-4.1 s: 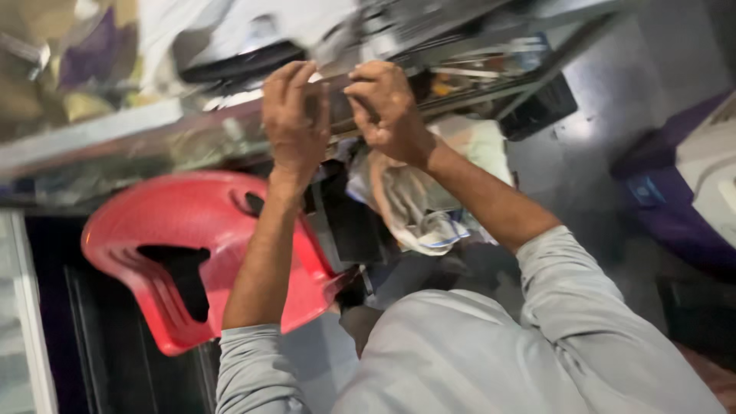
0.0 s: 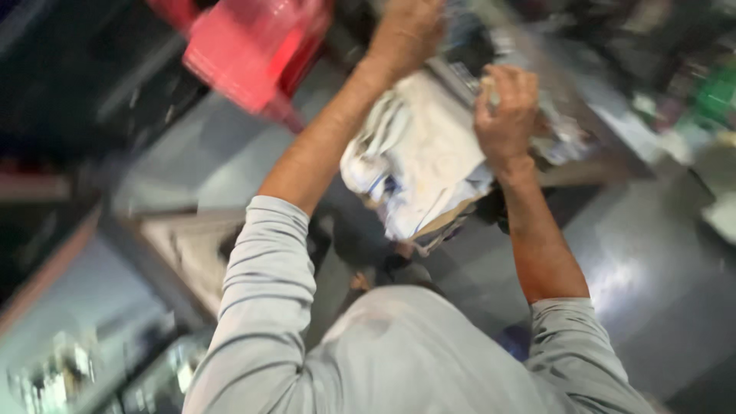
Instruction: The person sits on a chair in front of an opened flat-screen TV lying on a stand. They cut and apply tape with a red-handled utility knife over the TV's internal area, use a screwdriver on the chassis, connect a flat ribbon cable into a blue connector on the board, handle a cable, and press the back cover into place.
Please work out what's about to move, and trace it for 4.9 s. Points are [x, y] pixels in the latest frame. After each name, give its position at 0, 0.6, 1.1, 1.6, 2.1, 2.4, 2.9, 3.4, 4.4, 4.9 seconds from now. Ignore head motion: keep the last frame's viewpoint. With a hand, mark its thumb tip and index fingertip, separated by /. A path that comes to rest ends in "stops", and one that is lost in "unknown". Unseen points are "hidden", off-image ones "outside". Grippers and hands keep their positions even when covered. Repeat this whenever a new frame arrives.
wooden drawer with red front: hidden hidden hidden hidden hidden hidden hidden [204, 344] [244, 345] [237, 370]
left hand: [428, 40]/[431, 9] [205, 316]/[180, 315] outside [185, 398]/[159, 400] [189, 391]/[167, 375] [194, 379]/[171, 364] [232, 380]/[223, 374] [190, 368]/[180, 362] unknown
right hand: [481, 88]/[486, 72] [233, 289]/[220, 286] [188, 380]/[180, 380] [161, 389]/[154, 386] [176, 379]/[161, 367] [195, 365]/[182, 361] [205, 365]/[198, 368] [204, 355]/[197, 352] [259, 378]/[256, 373] [251, 342]/[247, 335]

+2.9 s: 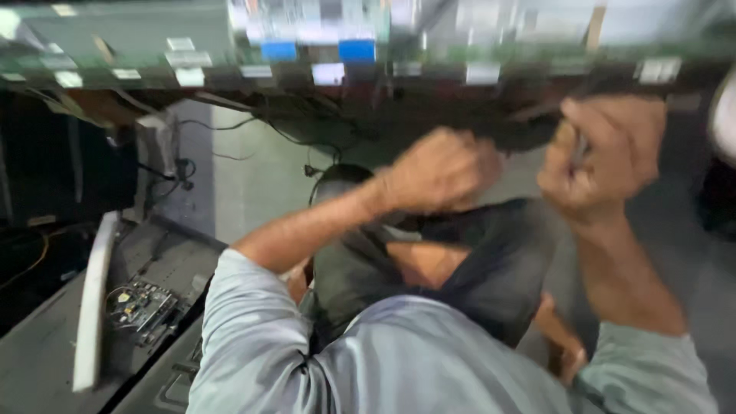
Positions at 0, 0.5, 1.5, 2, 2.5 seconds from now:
wooden drawer with red front: hidden [466, 87] [480, 151] [471, 180] [471, 180]
left hand: [474, 189]/[495, 166] [385, 105]/[387, 79] unknown
right hand: [565, 115]/[566, 107] [453, 104]/[452, 87] [438, 215]/[438, 206] [568, 158]/[572, 139] [582, 139]/[587, 133]

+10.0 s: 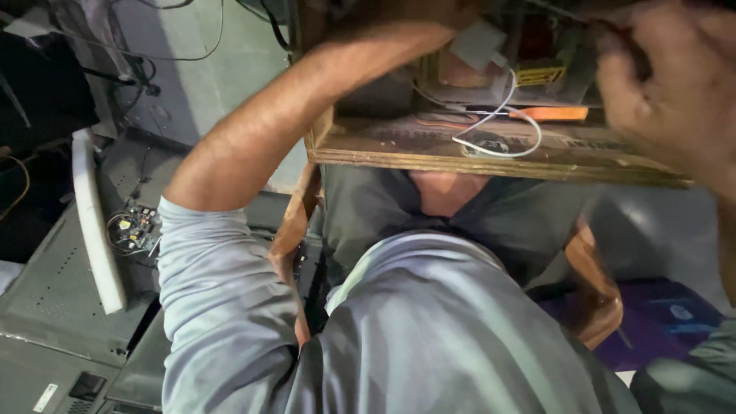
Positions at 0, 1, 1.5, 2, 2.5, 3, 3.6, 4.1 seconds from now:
red-handled screwdriver: [607, 28] outside outside hidden hidden hidden hidden hidden
wooden drawer with red front: [489, 109] [478, 54] [507, 18] [476, 1] stops
white charger with cable: [492, 83] [482, 210] [482, 210] hidden hidden hidden hidden hidden
left hand: [458, 15]/[457, 13] [472, 162]/[503, 140] [464, 89]/[504, 67] outside outside outside outside outside
right hand: [628, 52]/[630, 31] outside outside unknown

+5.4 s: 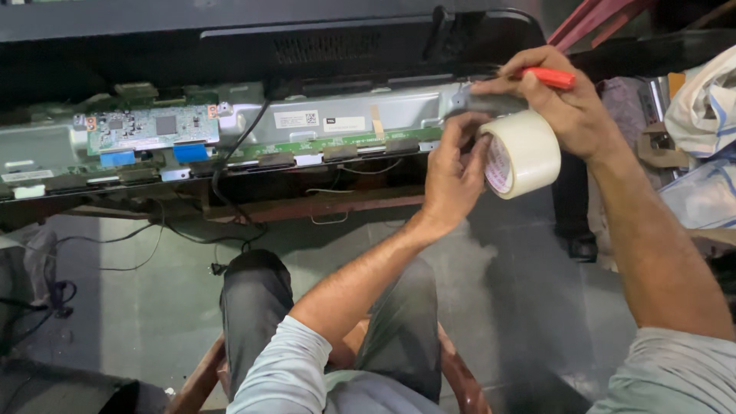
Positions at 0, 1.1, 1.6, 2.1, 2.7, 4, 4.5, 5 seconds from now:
red-handled screwdriver: [541, 76] [550, 85] [545, 86] [551, 82] [551, 82] [555, 90] [546, 94] [572, 100]
left hand: [488, 138]/[482, 114] [492, 141]/[492, 122] [493, 140]/[494, 121] [467, 145]/[481, 112] [482, 91]/[486, 79] [491, 91]/[493, 93] [490, 91]/[494, 93] [493, 98]/[493, 93]
right hand: [530, 79]/[510, 71] [519, 100]/[515, 98] [517, 104]/[510, 97] [520, 95]/[514, 96] [518, 97]/[517, 91] [526, 101]/[523, 94] [515, 105]/[513, 99] [544, 95]/[545, 91]

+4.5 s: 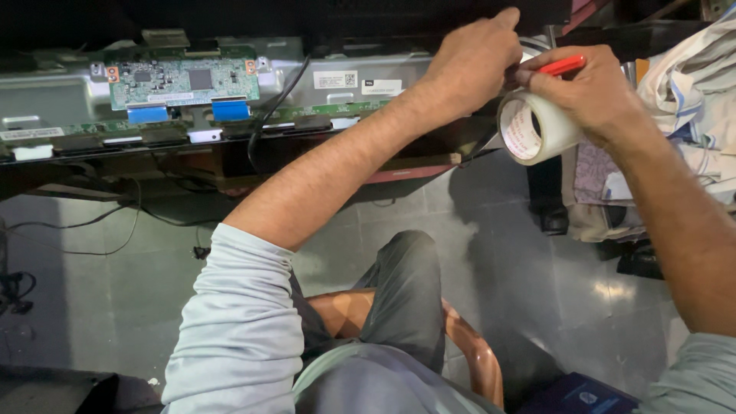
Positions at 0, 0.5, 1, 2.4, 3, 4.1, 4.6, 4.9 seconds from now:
roll of clear tape: [538, 125] [537, 122] [537, 123] [543, 117] [543, 117] [546, 120] [554, 136] [575, 175]
red-handled screwdriver: [557, 67] [585, 71] [594, 86] [566, 54] [573, 54] [577, 55] [587, 67] [639, 120]
right hand: [528, 78]/[524, 72] [560, 66]/[558, 63] [572, 75]/[566, 73] [537, 65]/[539, 59] [542, 64]/[543, 57] [546, 65]/[547, 60] [553, 76]/[554, 72] [608, 110]/[609, 107]

